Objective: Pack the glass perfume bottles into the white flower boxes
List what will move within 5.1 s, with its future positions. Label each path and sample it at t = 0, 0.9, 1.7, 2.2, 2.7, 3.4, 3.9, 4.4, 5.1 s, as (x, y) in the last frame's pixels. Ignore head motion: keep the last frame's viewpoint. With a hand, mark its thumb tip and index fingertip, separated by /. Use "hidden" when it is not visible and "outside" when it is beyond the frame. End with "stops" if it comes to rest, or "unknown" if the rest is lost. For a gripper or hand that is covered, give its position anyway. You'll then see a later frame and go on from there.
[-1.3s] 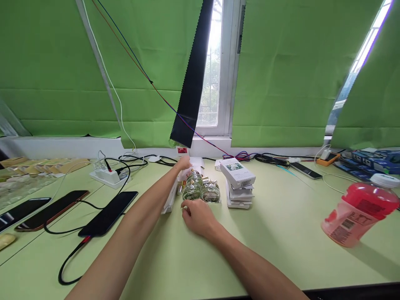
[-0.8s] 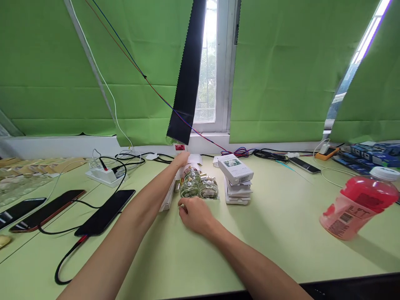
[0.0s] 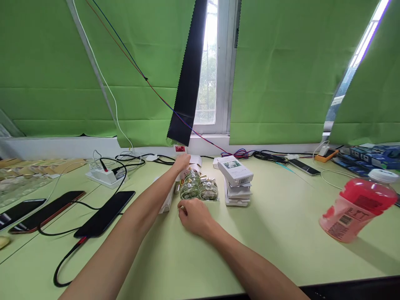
white folded cardboard insert: (195, 160) (186, 145) (201, 176) (201, 185) (194, 188) (191, 189) (193, 189) (196, 187) (197, 185)
left hand: (192, 164)/(190, 159) (177, 140)/(182, 141) (178, 181)/(188, 174) (184, 191)/(190, 185) (189, 196)/(182, 178) (183, 197)/(177, 181) (184, 200)/(183, 180) (192, 202)/(188, 174) (198, 211)/(187, 173)
right hand: (183, 211)/(177, 212) (184, 211)/(177, 212) (222, 172)/(213, 169) (214, 175)/(208, 175) unknown

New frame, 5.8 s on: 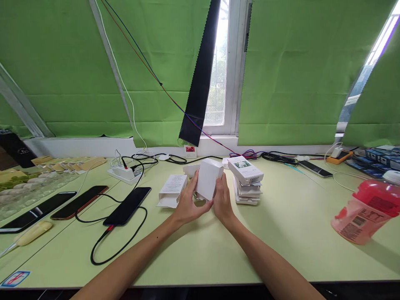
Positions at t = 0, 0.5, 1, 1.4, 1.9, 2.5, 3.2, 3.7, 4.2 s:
right hand: (218, 176)/(211, 174) (218, 175)/(206, 175) (218, 176)/(203, 176) (218, 176)/(203, 175) (217, 176)/(203, 176) stops

